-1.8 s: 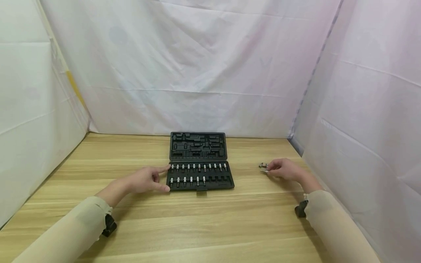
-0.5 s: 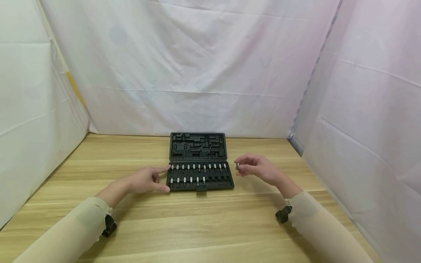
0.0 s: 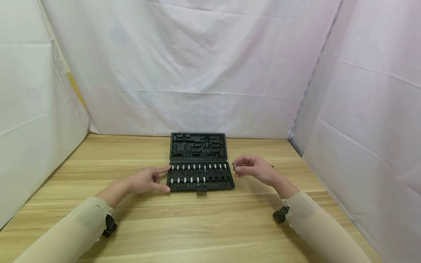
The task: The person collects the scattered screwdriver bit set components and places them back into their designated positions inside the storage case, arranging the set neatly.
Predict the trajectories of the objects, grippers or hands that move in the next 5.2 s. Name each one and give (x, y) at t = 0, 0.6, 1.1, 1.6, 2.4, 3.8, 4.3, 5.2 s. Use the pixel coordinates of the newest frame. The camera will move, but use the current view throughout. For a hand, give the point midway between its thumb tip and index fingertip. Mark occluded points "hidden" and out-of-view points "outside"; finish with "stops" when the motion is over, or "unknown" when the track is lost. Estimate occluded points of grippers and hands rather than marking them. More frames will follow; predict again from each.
silver screwdriver bit socket: (235, 167) (219, 172) (210, 175) (210, 180) stops
right hand: (235, 167) (219, 172) (210, 176) (210, 179) (207, 177) (206, 176) (207, 177) (265, 164)

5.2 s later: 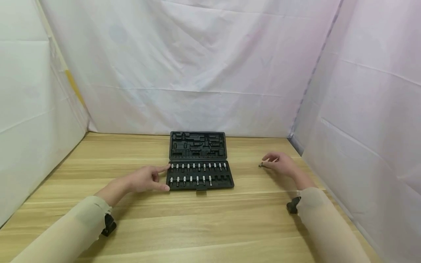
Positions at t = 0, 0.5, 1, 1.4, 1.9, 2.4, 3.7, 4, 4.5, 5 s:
silver screwdriver bit socket: (268, 166) (268, 166) (268, 168) (268, 168) (261, 164) (250, 162) (228, 165) (225, 166) (216, 174) (216, 178)
right hand: (265, 163) (270, 168) (272, 171) (272, 170) (263, 164) (251, 161) (227, 164) (225, 166) (217, 175) (216, 179)

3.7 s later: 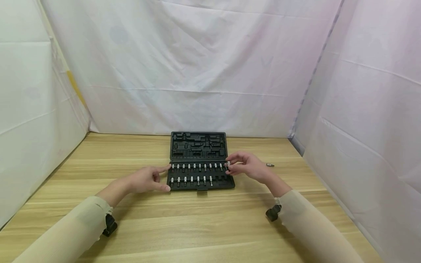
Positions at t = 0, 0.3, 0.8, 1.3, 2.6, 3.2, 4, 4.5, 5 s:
silver screwdriver bit socket: (229, 165) (226, 167) (217, 175) (217, 178) stops
right hand: (228, 164) (226, 167) (217, 176) (217, 179) (214, 176) (214, 176) (230, 163) (261, 157) (270, 164)

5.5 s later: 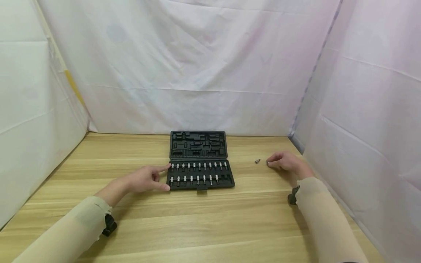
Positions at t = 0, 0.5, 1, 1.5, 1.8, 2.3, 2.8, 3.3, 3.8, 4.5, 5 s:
silver screwdriver bit socket: (268, 163) (254, 160) (239, 163) (231, 167) (225, 171) (223, 176) stops
right hand: (270, 164) (254, 159) (240, 163) (230, 167) (226, 172) (224, 176) (221, 175) (220, 175) (221, 175) (241, 162) (257, 159)

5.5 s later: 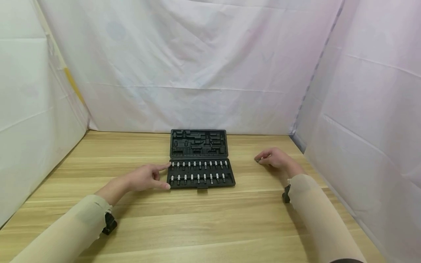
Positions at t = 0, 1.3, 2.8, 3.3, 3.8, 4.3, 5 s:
silver screwdriver bit socket: (258, 160) (238, 161) (230, 174) stops
right hand: (258, 161) (239, 161) (230, 174) (229, 174) (228, 173) (228, 173) (232, 153)

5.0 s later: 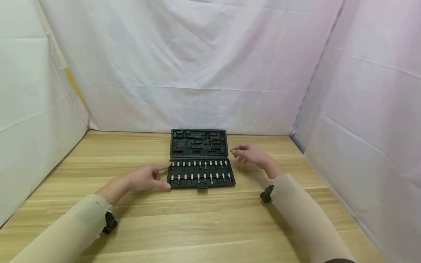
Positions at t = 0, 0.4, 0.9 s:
right hand: (232, 153) (233, 139) (227, 135)

